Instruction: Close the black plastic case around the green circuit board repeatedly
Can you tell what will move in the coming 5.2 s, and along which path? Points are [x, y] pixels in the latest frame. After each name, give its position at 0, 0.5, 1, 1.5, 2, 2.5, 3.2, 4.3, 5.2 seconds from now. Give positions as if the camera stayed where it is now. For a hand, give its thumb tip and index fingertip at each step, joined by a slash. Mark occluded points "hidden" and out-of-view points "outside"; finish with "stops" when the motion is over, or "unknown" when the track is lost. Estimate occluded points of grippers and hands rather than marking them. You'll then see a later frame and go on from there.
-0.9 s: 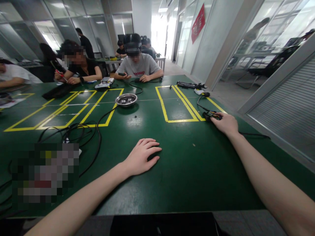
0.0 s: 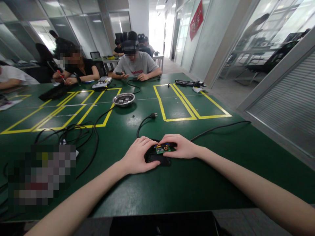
green circuit board with black power cord: [163, 149] [162, 146] [160, 149] [160, 147] [159, 146] [159, 145] [159, 141] [158, 149] [159, 149]
black plastic case bottom half: [162, 160] [162, 160] [162, 160] [162, 160] [162, 160] [162, 160] [162, 160] [162, 160] [159, 152]
left hand: [158, 163]/[160, 147] [158, 158]/[158, 140] [157, 154]/[159, 142] [153, 146]/[156, 145] [154, 148]/[154, 144] [154, 148]/[154, 143] [154, 144]/[154, 139] [150, 149]/[151, 151] [155, 155]/[151, 152]
right hand: [163, 155]/[159, 148] [162, 147]/[160, 143] [161, 154]/[155, 139] [162, 151]/[156, 143] [163, 151]/[157, 140] [163, 151]/[157, 139] [167, 143]/[167, 143] [168, 145]/[168, 148] [164, 143]/[166, 145]

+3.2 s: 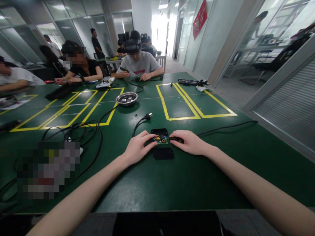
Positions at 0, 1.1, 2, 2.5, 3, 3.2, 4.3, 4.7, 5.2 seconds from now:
green circuit board with black power cord: [161, 140] [161, 147] stops
black plastic case top half: [159, 132] [159, 132] [159, 132] [158, 133] [160, 134] [161, 136] [161, 140] [161, 141] [161, 143]
left hand: [156, 143]/[157, 138] [153, 148]/[153, 149] [157, 154]/[153, 151] [157, 151]/[155, 145] [157, 152]/[161, 140] [156, 152]/[161, 140] [155, 150]/[159, 133] [155, 151]/[157, 140] [157, 149]/[157, 142]
right hand: [170, 141]/[169, 142] [170, 143]/[171, 146] [167, 142]/[168, 144] [167, 137]/[161, 133] [167, 137]/[162, 132] [167, 139]/[162, 132] [169, 143]/[165, 139] [169, 148]/[167, 144] [169, 149]/[161, 141]

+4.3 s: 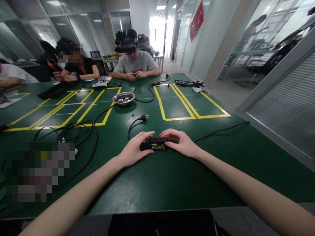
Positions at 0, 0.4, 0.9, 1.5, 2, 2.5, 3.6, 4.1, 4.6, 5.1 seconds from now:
green circuit board with black power cord: [157, 147] [158, 148] [158, 146] [157, 146] [158, 145] [154, 142] [186, 113] hidden hidden [210, 115]
black plastic case top half: [157, 140] [157, 142] [158, 143] [157, 144] [158, 144] [153, 140] [186, 111] hidden hidden [217, 113]
black plastic case bottom half: [158, 149] [158, 150] [158, 149] [157, 149] [158, 149] [156, 145] [185, 115] hidden hidden [207, 116]
left hand: [152, 151]/[155, 133] [152, 151]/[154, 140] [154, 149]/[154, 142] [154, 149]/[154, 143] [157, 149]/[156, 142] [155, 143]/[156, 139] [152, 144]/[157, 137] [153, 148]/[158, 143] [154, 150]/[157, 144] [153, 151]/[158, 146]
right hand: [165, 143]/[161, 139] [165, 149]/[163, 144] [166, 150]/[157, 141] [160, 149]/[156, 142] [158, 149]/[156, 142] [162, 145]/[155, 141] [186, 116]/[185, 107] unknown

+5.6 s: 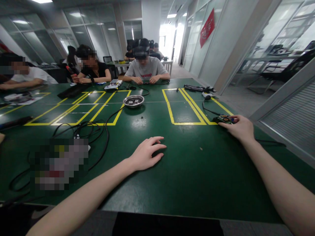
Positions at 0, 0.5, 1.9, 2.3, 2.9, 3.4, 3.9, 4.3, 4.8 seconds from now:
green circuit board with black power cord: [225, 119] [220, 122] [169, 148] [168, 147] [167, 145] [167, 143] [167, 150] stops
black plastic case bottom half: [218, 121] [213, 123] [170, 155] [170, 155] [170, 155] [170, 155] [170, 155] [170, 155] [169, 152]
left hand: [161, 154]/[166, 149] [162, 154]/[166, 151] [164, 150]/[162, 147] [163, 147]/[163, 146] [159, 144]/[160, 144] [159, 142]/[160, 142] [159, 149]/[160, 150] [155, 149]/[158, 149] [158, 154]/[156, 152]
right hand: [220, 122]/[227, 120] [215, 124]/[219, 123] [172, 155]/[167, 142] [170, 153]/[167, 144] [169, 150]/[168, 143] [177, 144]/[177, 145] [177, 150]/[177, 152] [177, 149]/[175, 149] [175, 145]/[176, 150]

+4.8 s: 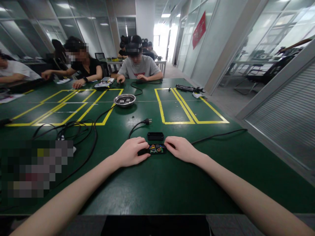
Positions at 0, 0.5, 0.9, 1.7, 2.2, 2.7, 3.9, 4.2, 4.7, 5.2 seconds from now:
black plastic case top half: [156, 136] [156, 136] [155, 136] [156, 138] [156, 139] [157, 138] [158, 145] [157, 145] [157, 148] [153, 143]
left hand: [148, 154]/[146, 152] [148, 153]/[147, 149] [149, 152]/[147, 149] [148, 152]/[149, 142] [149, 153]/[151, 134] [149, 152]/[152, 131] [151, 152]/[152, 146] [153, 150]/[154, 145] [156, 154]/[154, 144] [155, 146]/[156, 142]
right hand: [165, 144]/[166, 149] [166, 142]/[164, 145] [164, 141]/[161, 135] [164, 142]/[159, 135] [164, 142]/[159, 136] [164, 142]/[159, 136] [164, 154]/[155, 144] [161, 149]/[154, 143] [157, 153]/[155, 146] [163, 148]/[153, 145]

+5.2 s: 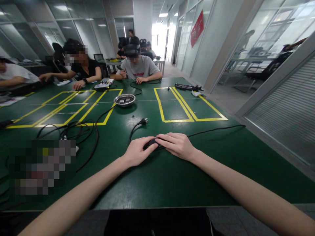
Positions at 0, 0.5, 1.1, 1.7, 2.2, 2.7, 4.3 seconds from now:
green circuit board with black power cord: [155, 143] [155, 143] [157, 138] [217, 109] [214, 113] [212, 116] [211, 117]
black plastic case top half: [153, 141] [154, 141] [157, 137] [218, 107] [214, 111] [212, 115] hidden
black plastic case bottom half: [157, 146] [155, 146] [157, 141] [216, 111] [213, 115] [211, 119] [208, 119]
left hand: [156, 144]/[156, 140] [155, 148]/[154, 140] [153, 143]/[154, 135] [152, 148]/[156, 142] [152, 149]/[156, 142] [153, 150]/[157, 143] [153, 152]/[158, 145]
right hand: [163, 146]/[154, 143] [159, 145]/[154, 141] [160, 144]/[152, 132] [212, 111]/[216, 107] unknown

